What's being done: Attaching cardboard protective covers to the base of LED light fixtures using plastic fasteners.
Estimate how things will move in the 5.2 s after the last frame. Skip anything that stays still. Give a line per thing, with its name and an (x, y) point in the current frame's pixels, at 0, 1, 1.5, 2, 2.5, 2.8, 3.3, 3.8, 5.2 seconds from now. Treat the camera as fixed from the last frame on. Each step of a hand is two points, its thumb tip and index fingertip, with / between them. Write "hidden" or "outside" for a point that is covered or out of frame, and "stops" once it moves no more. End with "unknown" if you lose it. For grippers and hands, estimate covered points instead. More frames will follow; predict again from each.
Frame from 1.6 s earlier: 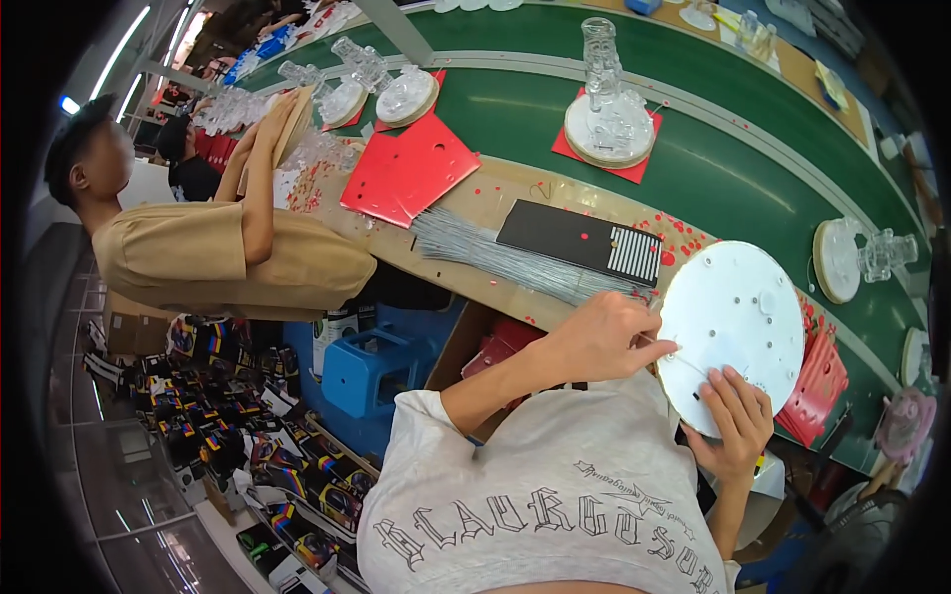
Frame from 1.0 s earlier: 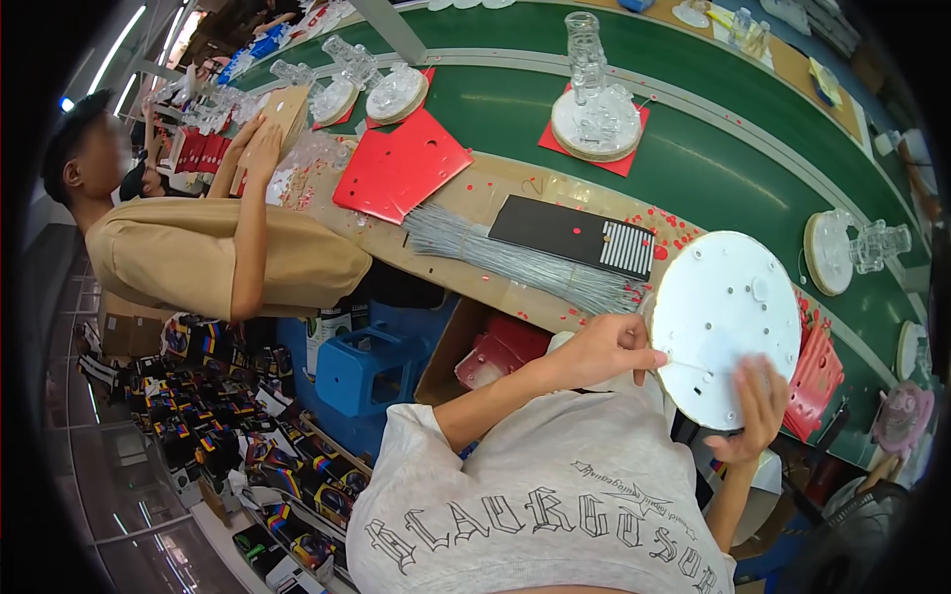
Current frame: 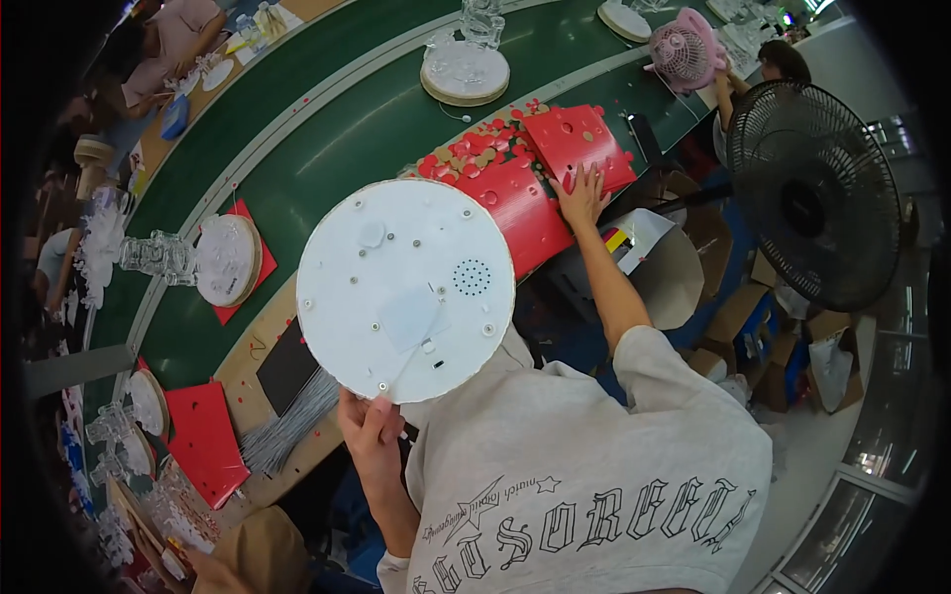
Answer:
white round LED light fixture: (406, 291) (449, 344) (449, 354) (428, 301) hidden hidden hidden hidden hidden
brown and red cardboard cover with holes: (580, 148) (387, 229) (354, 245) (421, 257) (429, 261) (434, 269) (461, 268) (448, 253) (461, 236)
left hand: (375, 395)/(369, 369) (389, 374)/(376, 353) (381, 383)/(384, 399) (390, 374)/(405, 365) (364, 375)/(388, 366) (387, 347)/(318, 307) (409, 321)/(343, 249) (388, 289)/(343, 235) (449, 341)/(401, 262)
right hand: (550, 180)/(580, 161) (578, 197)/(540, 190) (526, 223)/(491, 217) (559, 210)/(546, 180) (542, 246)/(536, 201) (545, 254)/(535, 207) (502, 223)/(493, 160) (496, 221)/(470, 161) (546, 281)/(509, 245)

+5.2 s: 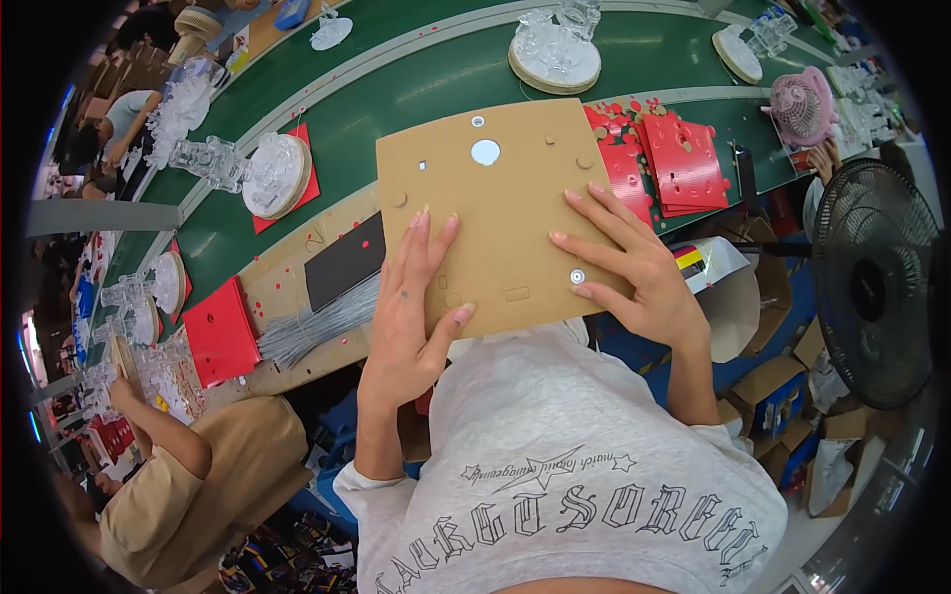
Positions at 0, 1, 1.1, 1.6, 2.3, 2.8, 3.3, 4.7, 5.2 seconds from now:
brown and red cardboard cover with holes: (501, 217) (516, 211) (516, 212) (522, 206) (544, 186) (536, 175) (539, 176) (530, 196) (536, 197)
thin silvery plastic tie fastener: hidden hidden hidden hidden hidden hidden hidden (715, 178) (738, 174)
left hand: (466, 313)/(441, 221) (424, 291)/(394, 242) (427, 287)/(389, 239) (444, 288)/(419, 248) (523, 264)/(507, 226) (512, 236)/(505, 216) (527, 251)/(517, 221) (539, 314)/(596, 236) (544, 314)/(604, 241)
right hand: (584, 287)/(558, 238) (522, 323)/(483, 278) unknown

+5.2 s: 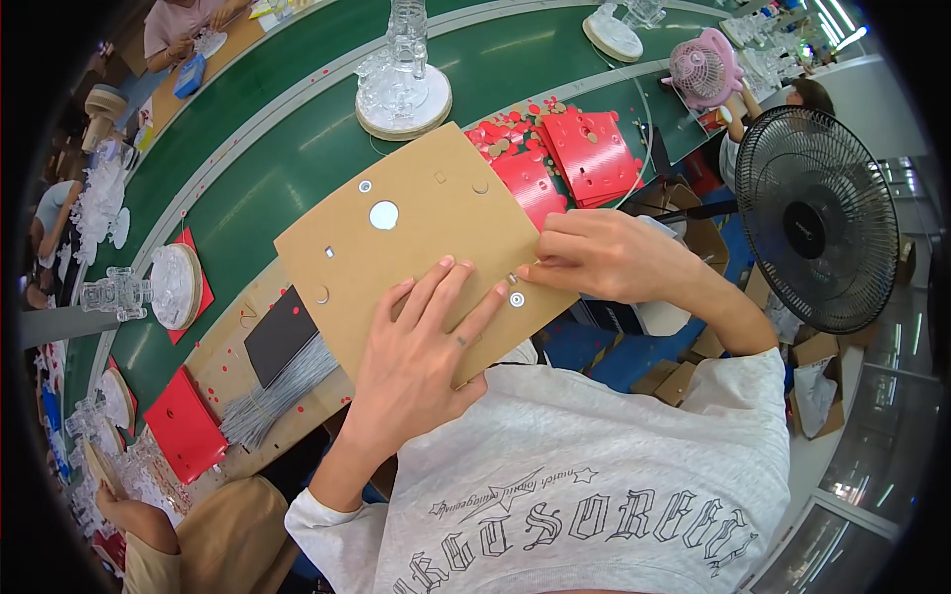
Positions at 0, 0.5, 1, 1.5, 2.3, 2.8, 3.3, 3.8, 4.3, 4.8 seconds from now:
brown and red cardboard cover with holes: (426, 260) (427, 261) (426, 262) (418, 264) (419, 259) (424, 255) (427, 248) (428, 246) (438, 248) (432, 239)
thin silvery plastic tie fastener: (639, 181) (642, 182) (649, 185) (655, 189) (597, 199) (653, 191) (655, 192) (619, 199) (608, 235) (626, 203)
left hand: (464, 373)/(505, 291) (472, 368)/(502, 291) (467, 371)/(502, 297) (455, 377)/(491, 305) (452, 377)/(491, 305) (457, 372)/(494, 298) (458, 364)/(496, 288) (460, 355)/(497, 284) (466, 355)/(507, 289) (472, 341)/(480, 256)
right hand: (559, 276)/(525, 267) (556, 279)/(523, 266) (557, 286)/(523, 266) (566, 299)/(516, 272) (560, 292)/(519, 270) (567, 289)/(526, 262) (564, 279)/(526, 254) (564, 264)/(532, 244) (572, 283)/(536, 263) (561, 277)/(531, 255)

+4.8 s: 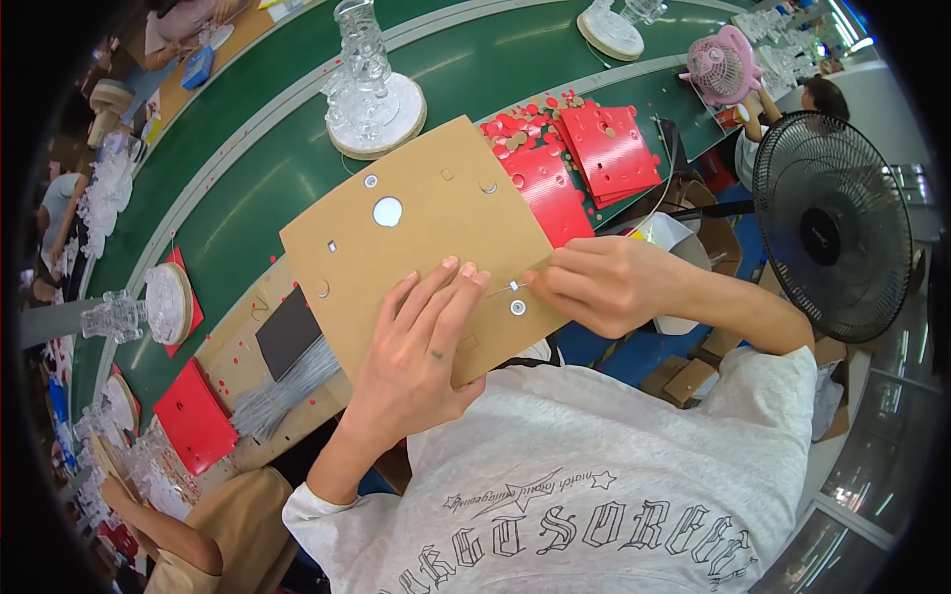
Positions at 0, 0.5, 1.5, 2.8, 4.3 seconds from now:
brown and red cardboard cover with holes: (431, 257) (435, 256) (457, 253) (489, 239) (495, 235)
thin silvery plastic tie fastener: (648, 220) (612, 236) (593, 214) (592, 224) (599, 218)
left hand: (475, 365)/(484, 281) (490, 279)/(480, 271) (441, 338)/(351, 292) (488, 322)/(397, 268) (480, 318)/(481, 306)
right hand: (573, 299)/(540, 276) (532, 323)/(518, 260) (499, 302)/(462, 305) (559, 299)/(513, 285) (540, 307)/(523, 289)

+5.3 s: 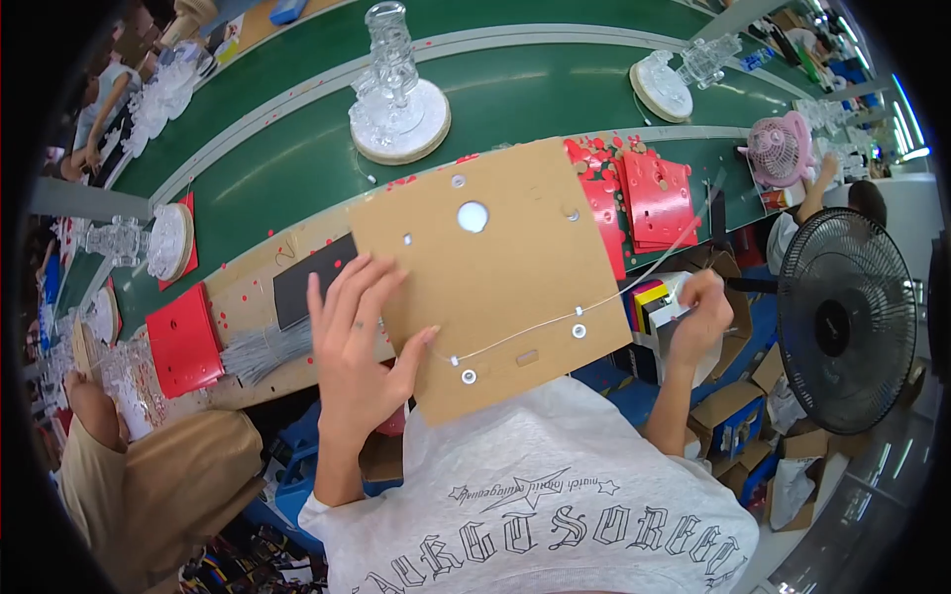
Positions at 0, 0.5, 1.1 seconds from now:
brown and red cardboard cover with holes: (490, 278) (498, 281) (508, 313)
thin silvery plastic tie fastener: (594, 306) (624, 297) (629, 353)
left hand: (430, 330)/(418, 280) (518, 349)/(548, 293) (533, 324)/(552, 254)
right hand: (690, 297)/(663, 295) (729, 143)/(719, 115) (599, 263)/(573, 249)

